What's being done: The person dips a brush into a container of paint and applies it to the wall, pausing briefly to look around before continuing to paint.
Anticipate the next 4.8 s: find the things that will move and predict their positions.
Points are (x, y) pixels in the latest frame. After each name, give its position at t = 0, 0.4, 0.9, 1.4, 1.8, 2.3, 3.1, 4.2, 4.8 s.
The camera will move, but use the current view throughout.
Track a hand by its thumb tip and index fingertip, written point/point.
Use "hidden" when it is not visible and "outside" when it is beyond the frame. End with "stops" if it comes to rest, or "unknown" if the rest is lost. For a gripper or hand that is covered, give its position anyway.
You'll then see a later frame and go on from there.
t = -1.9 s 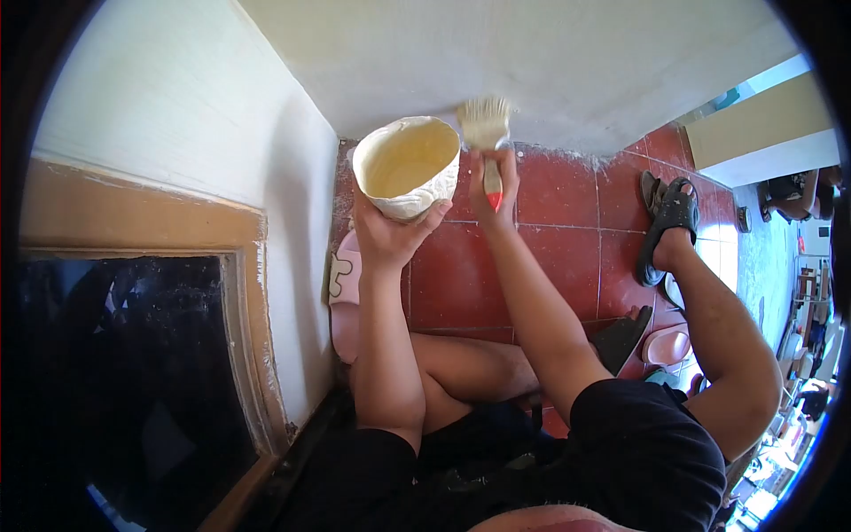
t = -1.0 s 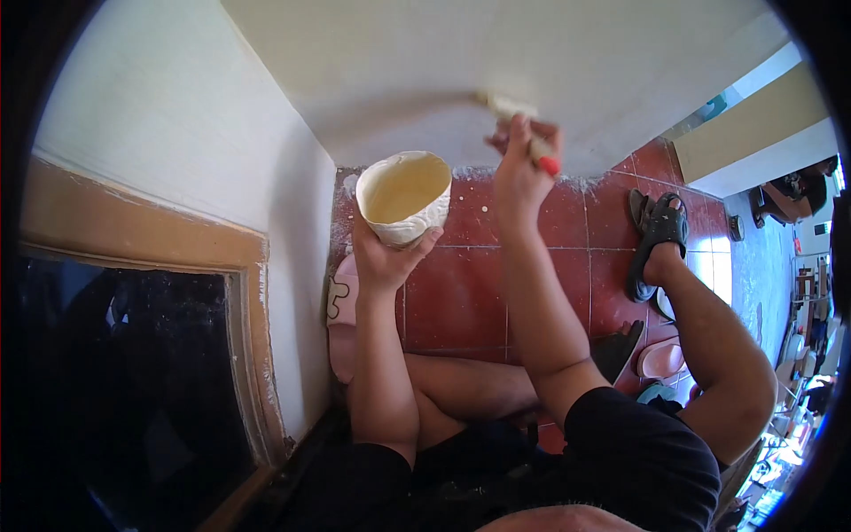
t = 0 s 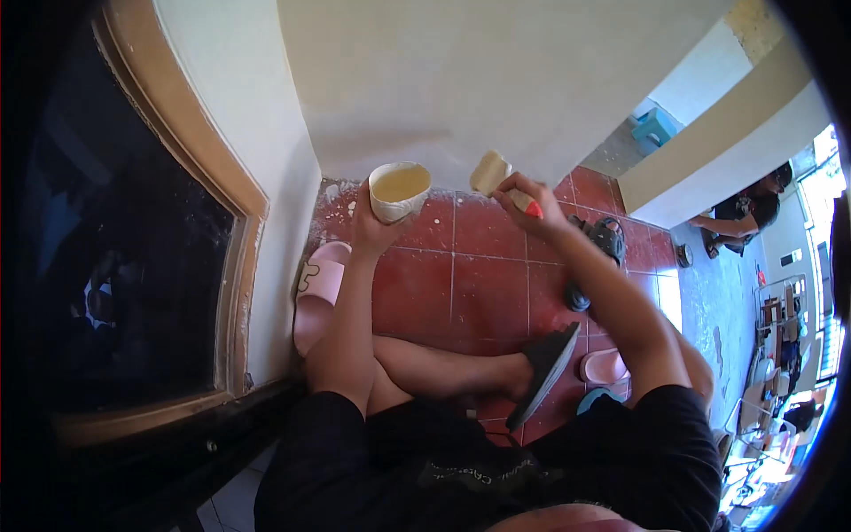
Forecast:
cream plastic paint container: (399, 192) (431, 214) (470, 254) (479, 278) (486, 283) (393, 242) (375, 251) (391, 255) (405, 246)
paintbrush with red-tipped handle: (505, 186) (592, 276) (603, 288) (611, 288) (599, 279) (556, 263) (442, 199) (436, 190) (491, 124)
left hand: (415, 214)/(382, 177) (445, 242)/(413, 198) (494, 279)/(461, 243) (494, 298)/(469, 266) (506, 307)/(477, 271) (426, 259)/(385, 233) (405, 266)/(366, 239) (420, 273)/(389, 245) (432, 267)/(394, 235)
right hand: (499, 192)/(504, 188) (598, 300)/(594, 288) (603, 310)/(603, 296) (609, 305)/(613, 296) (599, 300)/(601, 290) (560, 282)/(558, 271) (433, 195)/(438, 198) (431, 183)/(436, 186) (474, 122)/(482, 125)

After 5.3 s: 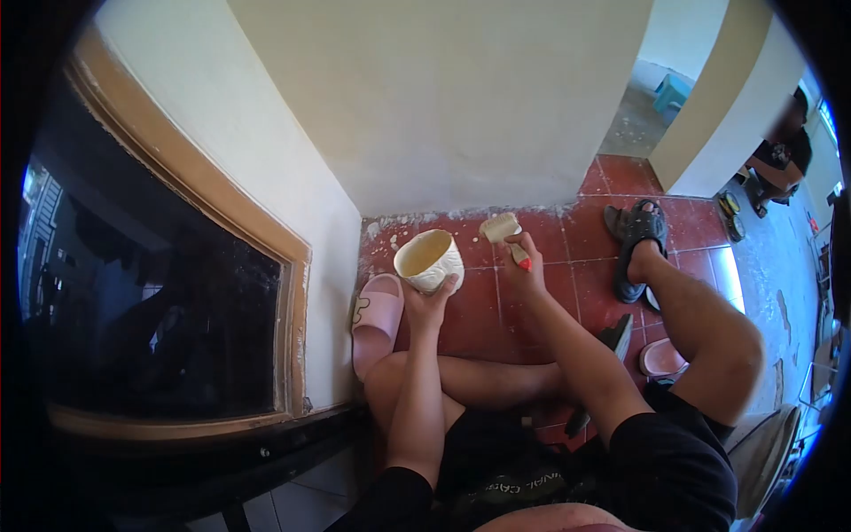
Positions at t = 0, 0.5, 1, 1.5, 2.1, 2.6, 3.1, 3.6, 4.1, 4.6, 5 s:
cream plastic paint container: (428, 261) (465, 276) (470, 292) (468, 290) (472, 309) (494, 293) (530, 244) (519, 238) (525, 251) (530, 259) (525, 251)
paintbrush with red-tipped handle: (509, 239) (576, 199) (669, 306) (698, 287) (700, 313) (688, 293) (679, 226) (601, 232) (557, 272) (554, 287) (556, 271)
left hand: (454, 275)/(417, 255) (489, 294)/(451, 265) (493, 312)/(448, 286) (491, 303)/(450, 282) (503, 320)/(451, 295) (519, 313)/(469, 281) (548, 275)/(495, 205) (539, 269)/(491, 202) (531, 274)/(505, 211) (534, 270)/(514, 219) (537, 275)/(497, 213)
right hand: (501, 241)/(508, 240) (569, 208)/(571, 197) (670, 334)/(667, 314) (686, 319)/(685, 286) (690, 336)/(691, 306) (682, 312)/(680, 284) (688, 248)/(679, 213) (628, 249)/(608, 228) (572, 276)/(544, 267) (566, 289)/(546, 281) (570, 282)/(543, 269)

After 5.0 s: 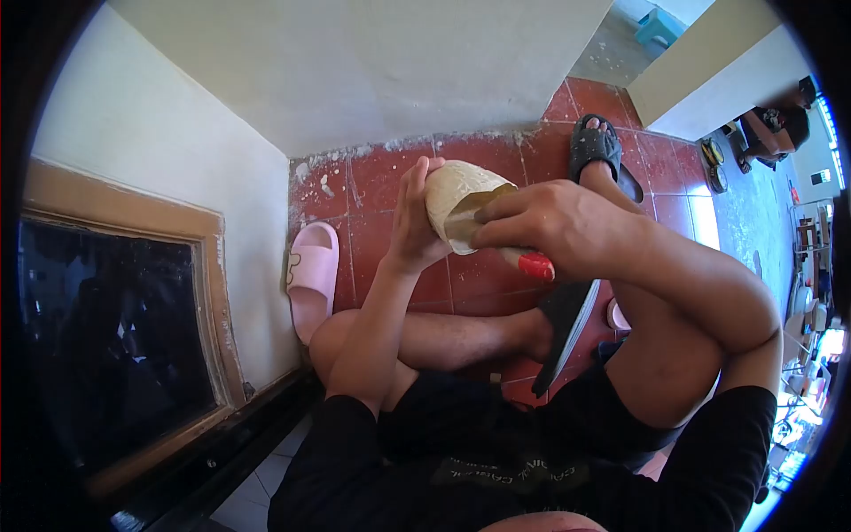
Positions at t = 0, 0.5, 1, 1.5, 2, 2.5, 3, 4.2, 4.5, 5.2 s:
cream plastic paint container: (465, 203) (463, 207) (461, 213) (454, 201) (452, 197) stops
paintbrush with red-tipped handle: (503, 242) (499, 246) (491, 248) (494, 233) (493, 227) (502, 206) (510, 183) (490, 224) (488, 211) (494, 226)
left hand: (484, 229)/(422, 157) (481, 243)/(411, 160) (484, 240)/(416, 164) (476, 231)/(401, 156) (477, 232)/(397, 154) (472, 224)/(395, 153) (473, 221)/(398, 153) (471, 228)/(419, 162) (465, 222)/(407, 161) (464, 232)/(406, 164)
right hand: (522, 256)/(484, 240) (531, 261)/(493, 243) (526, 252)/(500, 241) (532, 243)/(491, 227) (521, 240)/(491, 221) (515, 225)/(493, 199) (517, 202)/(501, 180) (530, 242)/(493, 222) (513, 235)/(494, 210) (530, 249)/(494, 232)

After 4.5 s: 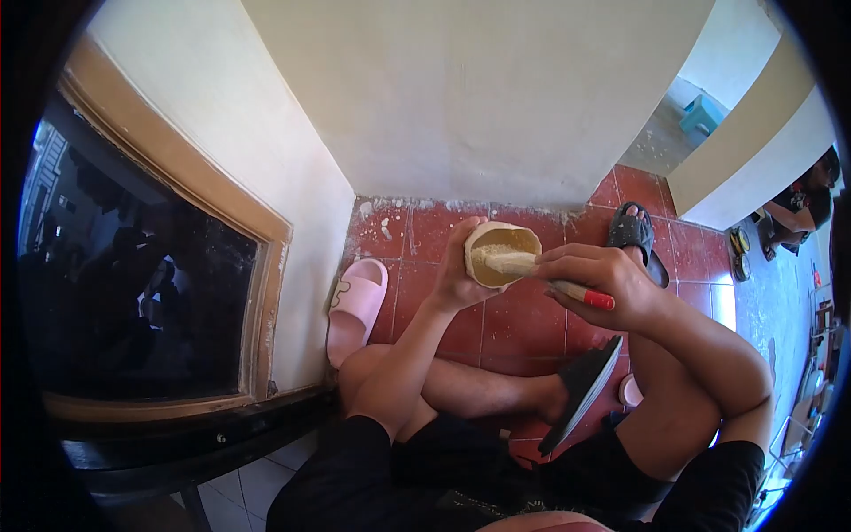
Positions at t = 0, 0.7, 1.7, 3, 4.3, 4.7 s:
cream plastic paint container: (501, 254) (502, 258) (507, 265) (427, 239) (389, 226) (394, 231)
paintbrush with red-tipped handle: (540, 273) (542, 286) (568, 294) (482, 226) (439, 248) (437, 248)
left hand: (512, 283)/(474, 223) (510, 292)/(474, 225) (517, 309)/(481, 229) (454, 264)/(393, 208) (420, 251)/(355, 200) (417, 250)/(357, 203)
right hand: (555, 295)/(545, 273) (566, 308)/(541, 290) (584, 312)/(571, 291) (508, 227)/(498, 220) (446, 277)/(446, 245) (440, 275)/(440, 244)

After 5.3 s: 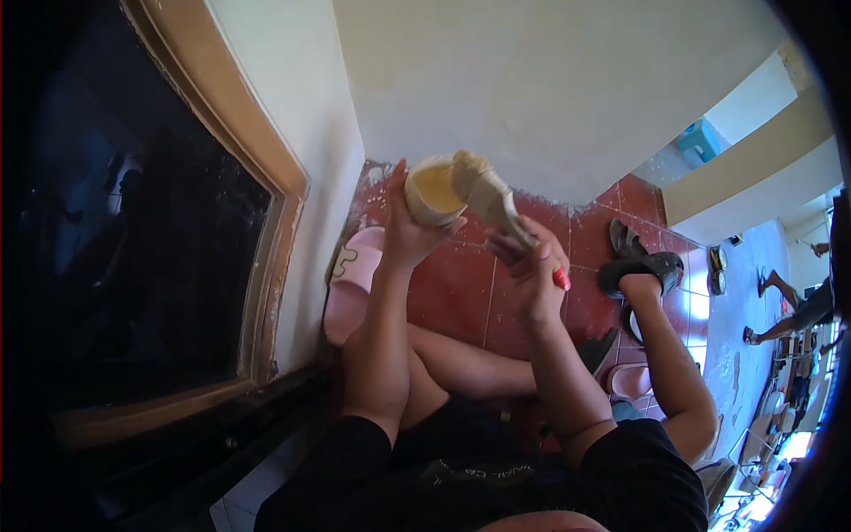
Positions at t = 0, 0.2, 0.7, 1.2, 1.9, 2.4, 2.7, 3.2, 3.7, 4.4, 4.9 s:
cream plastic paint container: (436, 192) (436, 190) (420, 181) (403, 184) (400, 181) (405, 177) (397, 180) (400, 181) (400, 176) (402, 176) (407, 178)
paintbrush with red-tipped handle: (507, 218) (506, 215) (478, 209) (454, 199) (444, 198) (449, 185) (440, 185) (431, 187) (460, 167) (468, 147) (473, 170)
left hand: (465, 222)/(401, 163) (465, 223)/(403, 163) (447, 209)/(390, 158) (444, 206)/(390, 156) (440, 206)/(375, 156) (438, 206)/(377, 155) (435, 203)/(371, 155) (435, 204)/(372, 157) (434, 201)/(366, 156) (435, 202)/(372, 158) (442, 201)/(382, 155)
right hand: (545, 245)/(518, 217) (541, 246)/(522, 218) (491, 238)/(484, 207) (471, 239)/(472, 219) (467, 301)/(451, 221) (454, 232)/(450, 215) (457, 220)/(455, 202) (451, 234)/(455, 199) (470, 205)/(472, 185) (502, 163)/(474, 145) (474, 186)/(480, 167)

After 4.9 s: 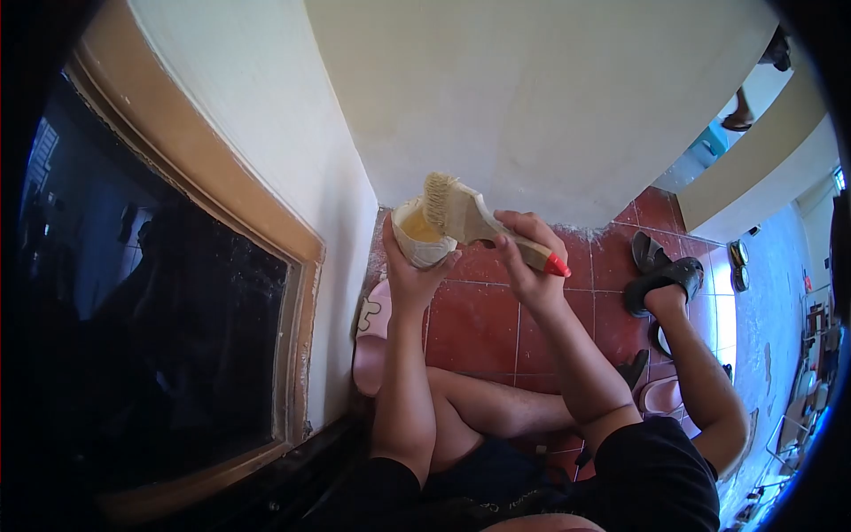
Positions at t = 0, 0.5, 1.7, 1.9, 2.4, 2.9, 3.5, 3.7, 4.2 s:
paintbrush with red-tipped handle: (488, 226) (476, 243) (501, 124) (493, 170) (552, 83) (495, 184) (484, 214) (489, 185) (477, 189)
left hand: (459, 253)/(394, 211) (450, 255)/(382, 216) (450, 257)/(372, 220) stops
right hand: (490, 242)/(494, 222) (491, 258)/(486, 242) (486, 138)/(501, 131) (482, 179)/(493, 176) (527, 55)/(528, 67) (487, 189)/(495, 186) (477, 217)/(484, 214) (480, 182)/(488, 182) (467, 198)/(476, 196)

